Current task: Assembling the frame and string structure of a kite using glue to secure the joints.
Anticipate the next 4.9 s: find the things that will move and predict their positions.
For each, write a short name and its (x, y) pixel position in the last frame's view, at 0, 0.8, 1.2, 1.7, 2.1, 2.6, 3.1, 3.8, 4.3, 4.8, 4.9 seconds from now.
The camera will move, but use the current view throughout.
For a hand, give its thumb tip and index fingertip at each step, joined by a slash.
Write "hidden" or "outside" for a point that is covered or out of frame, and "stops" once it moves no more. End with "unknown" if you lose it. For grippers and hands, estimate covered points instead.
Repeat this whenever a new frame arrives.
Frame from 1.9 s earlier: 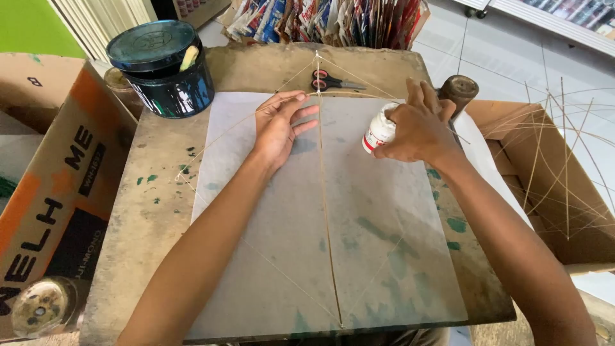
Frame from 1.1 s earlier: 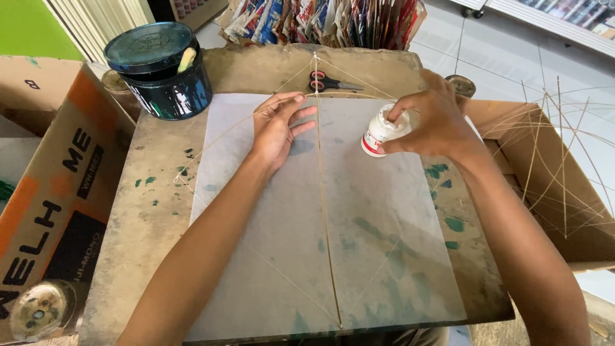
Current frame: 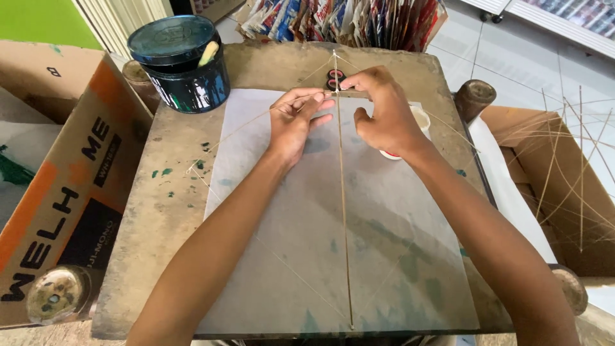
right hand: (360, 113)/(342, 87) (360, 114)/(337, 101) (364, 116)/(337, 98) (370, 126)/(341, 120) (365, 119)/(335, 98) (366, 118)/(330, 91) (378, 139)/(344, 139) (369, 151)/(337, 147) (369, 115)/(326, 89) (371, 127)/(340, 117) (371, 131)/(341, 124)

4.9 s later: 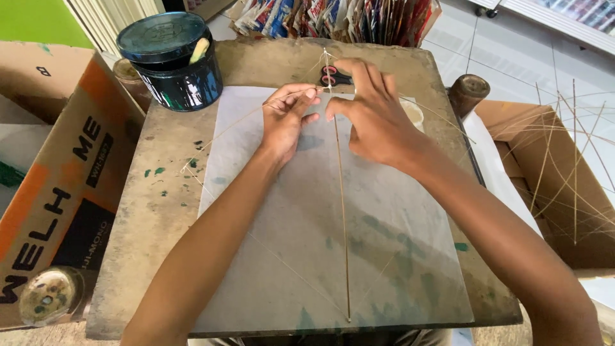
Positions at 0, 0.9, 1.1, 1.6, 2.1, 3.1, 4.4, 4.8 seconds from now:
bamboo kite frame with string: (341, 173) (333, 172) (332, 172) (331, 170) (329, 171) (330, 169) (345, 147) (344, 143)
left hand: (314, 91)/(315, 88) (311, 89)/(311, 84) (311, 89)/(312, 87) (310, 87)/(311, 86) (311, 88)/(311, 83) (310, 87)/(311, 83) (346, 152)/(352, 140) (346, 156)/(351, 142)
right hand: (365, 127)/(335, 121) (368, 149)/(326, 117) (369, 127)/(327, 91) (371, 151)/(331, 123) (362, 134)/(329, 105) (358, 153)/(349, 126) (343, 167)/(371, 133) (386, 145)/(405, 113)

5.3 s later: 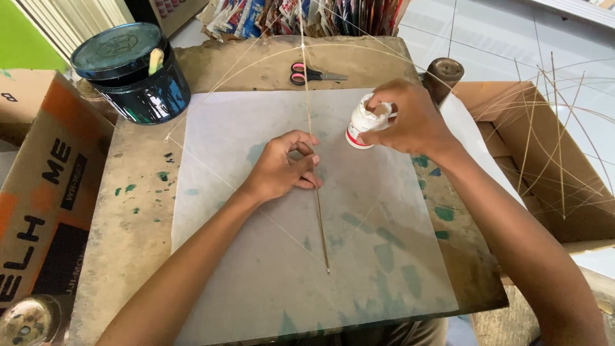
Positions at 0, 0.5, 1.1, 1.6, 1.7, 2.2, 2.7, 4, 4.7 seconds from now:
white glue jar with red label: (368, 122) (364, 126) (360, 124) (341, 121) (340, 120) (340, 120) (338, 116) (337, 115) (337, 108)
right hand: (359, 138)/(369, 111) (354, 141)/(367, 135) (354, 142)/(365, 134) (333, 138)/(343, 129) (335, 140)/(345, 129) (338, 138)/(343, 126) (336, 130)/(346, 104) (334, 129)/(354, 108) (338, 124)/(359, 98)

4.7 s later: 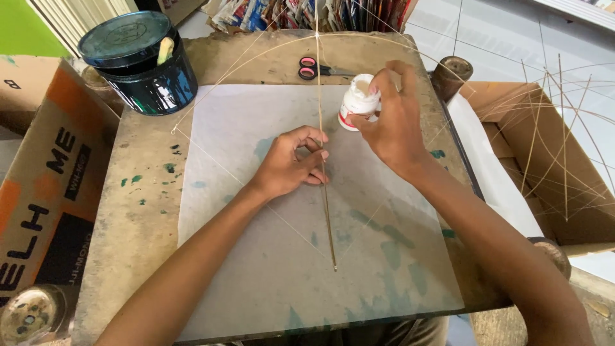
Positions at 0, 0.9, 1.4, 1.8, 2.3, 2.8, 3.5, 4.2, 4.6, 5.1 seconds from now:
bamboo kite frame with string: (321, 138) (321, 138) (321, 139) (321, 137) (320, 137) (319, 135) (320, 130) (320, 122) (319, 125) (321, 117)
left hand: (325, 152)/(329, 144) (325, 153)/(328, 144) (325, 154)/(328, 145) (326, 153)/(328, 142) (325, 151)/(330, 143) (325, 149)/(325, 150) (323, 143)/(328, 138) (323, 149)/(330, 141) (326, 160)/(329, 139) (329, 164)/(330, 144)
right hand: (349, 120)/(373, 94) (353, 118)/(316, 104) (353, 101)/(308, 70) (348, 138)/(313, 132) (356, 142)/(318, 136) (352, 139)/(319, 137) (331, 156)/(339, 115) (328, 156)/(362, 115) (361, 121)/(383, 94) (363, 106)/(370, 93)

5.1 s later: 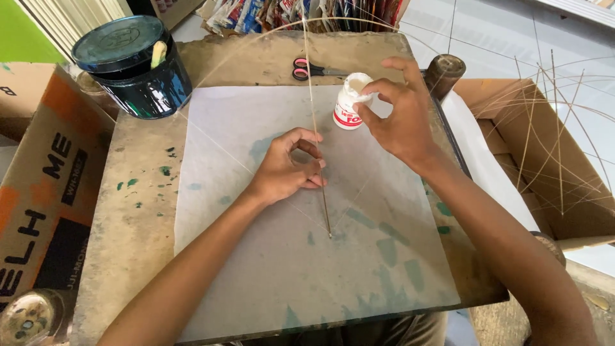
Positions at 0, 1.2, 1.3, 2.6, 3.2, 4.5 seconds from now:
right hand: (355, 105)/(362, 92) (345, 138)/(327, 119) (345, 140)/(323, 123) (353, 140)/(316, 130) (347, 121)/(357, 99) (346, 131)/(359, 105)

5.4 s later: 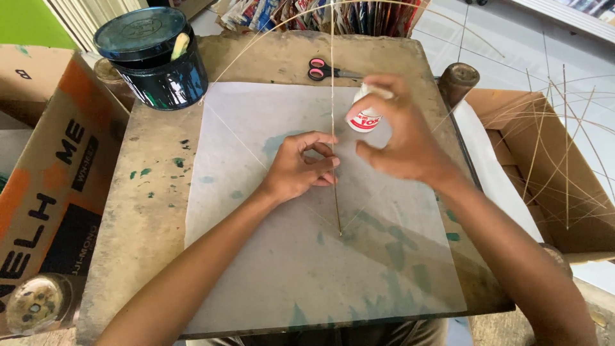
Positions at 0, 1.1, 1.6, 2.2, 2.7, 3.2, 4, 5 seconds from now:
left hand: (338, 161)/(338, 145) (337, 159)/(338, 148) (337, 157)/(337, 151) (336, 155)/(336, 150) (335, 151)/(336, 150) (333, 150)/(334, 148) stops
right hand: (362, 145)/(350, 122) (362, 138)/(331, 119) (363, 139)/(331, 120) (364, 142)/(332, 130) (362, 139)/(329, 123) (364, 139)/(327, 116) (365, 112)/(325, 88) (366, 137)/(324, 117)

